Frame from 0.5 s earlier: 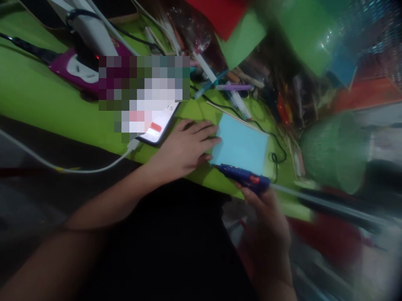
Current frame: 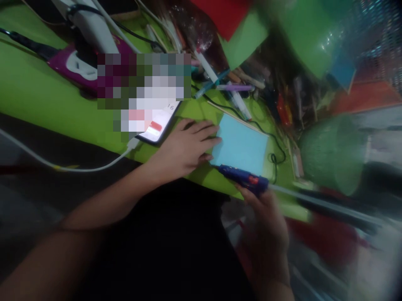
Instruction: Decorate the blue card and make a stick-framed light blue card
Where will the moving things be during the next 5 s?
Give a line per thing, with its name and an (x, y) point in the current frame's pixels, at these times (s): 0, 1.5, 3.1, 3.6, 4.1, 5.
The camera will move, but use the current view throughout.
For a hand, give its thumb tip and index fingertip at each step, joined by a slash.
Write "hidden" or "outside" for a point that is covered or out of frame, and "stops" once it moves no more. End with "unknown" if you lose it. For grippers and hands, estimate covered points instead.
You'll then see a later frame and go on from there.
dark blue hot glue gun: (249, 180) (251, 182) hidden (255, 184) (257, 184) (260, 185)

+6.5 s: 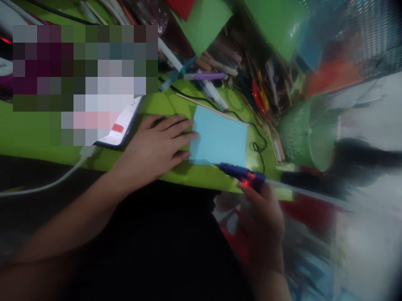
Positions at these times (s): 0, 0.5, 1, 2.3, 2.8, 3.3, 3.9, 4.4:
dark blue hot glue gun: (247, 176) (248, 176) (251, 177) (256, 178) (260, 179) (258, 178) (258, 179) hidden
right hand: (239, 184)/(237, 178) (241, 184)/(239, 182) (244, 185)/(245, 188) (247, 185)/(249, 186) (250, 185)/(251, 185) stops

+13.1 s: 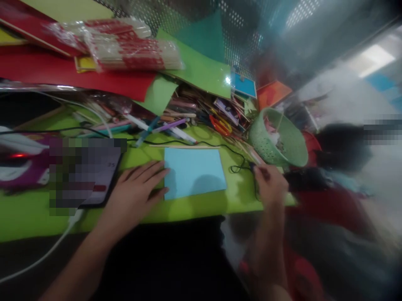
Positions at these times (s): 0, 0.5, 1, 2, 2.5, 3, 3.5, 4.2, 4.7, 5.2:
thin wooden stick: (192, 147) (191, 148) (191, 148) (192, 195) (191, 195) (194, 193) (197, 193) (196, 193) (175, 206) (175, 206)
left hand: (164, 186)/(169, 172) (163, 183)/(170, 172) (162, 181)/(172, 170) (162, 181)/(170, 171) (168, 186)/(169, 171) (169, 188)/(170, 169) (170, 187)/(172, 168) (170, 185)/(169, 168) (174, 190)/(171, 169) (120, 195)/(113, 170)
right hand: (255, 168)/(254, 170) (214, 146)/(212, 148) (217, 146)/(215, 148) (225, 194)/(213, 193) (223, 194)/(212, 192) (220, 190)/(216, 191) (229, 188)/(224, 189) (232, 197)/(218, 190) (180, 204)/(171, 200) (124, 180)/(120, 175)

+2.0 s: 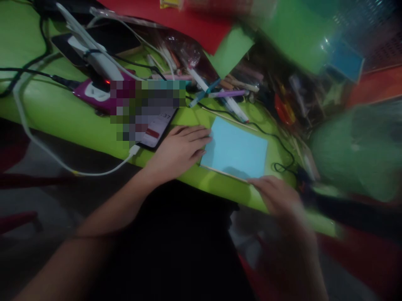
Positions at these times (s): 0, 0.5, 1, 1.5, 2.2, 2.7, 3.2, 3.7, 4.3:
thin wooden stick: (225, 174) (226, 174) (230, 173) (235, 174) (232, 174) (214, 177) (214, 177) hidden hidden
left hand: (203, 149)/(212, 142) (208, 155)/(212, 142) (208, 158)/(213, 140) (210, 157)/(215, 139) (209, 155)/(212, 139) (211, 162)/(214, 140) (169, 146)/(169, 120) (171, 118)/(159, 89) (171, 117)/(160, 93)
right hand: (260, 188)/(247, 181) (259, 186)/(246, 180) (256, 182)/(250, 181) (269, 184)/(260, 182) (265, 194)/(252, 180) (222, 177)/(215, 169) (179, 132)/(175, 126) (213, 187)/(205, 180) (224, 195)/(216, 189)

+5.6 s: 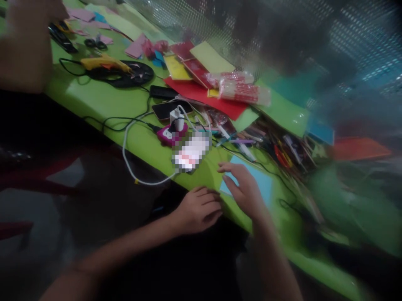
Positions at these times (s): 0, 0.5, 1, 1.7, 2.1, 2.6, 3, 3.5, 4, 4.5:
left hand: (220, 209)/(225, 209) (219, 195)/(230, 189) (221, 199)/(233, 194) (222, 199)/(237, 194) (220, 196)/(234, 191) (221, 196)/(229, 191) (222, 196)/(229, 191) (220, 195)/(229, 191) (218, 195)/(228, 191) (219, 196)/(227, 193)
right hand: (226, 177)/(218, 173) (271, 217)/(266, 208) (262, 221)/(260, 209) (260, 219)/(258, 209) (260, 220)/(260, 210) (258, 223)/(261, 210) (257, 222)/(260, 209) (258, 220)/(258, 209) (271, 223)/(271, 213) (267, 220)/(265, 211)

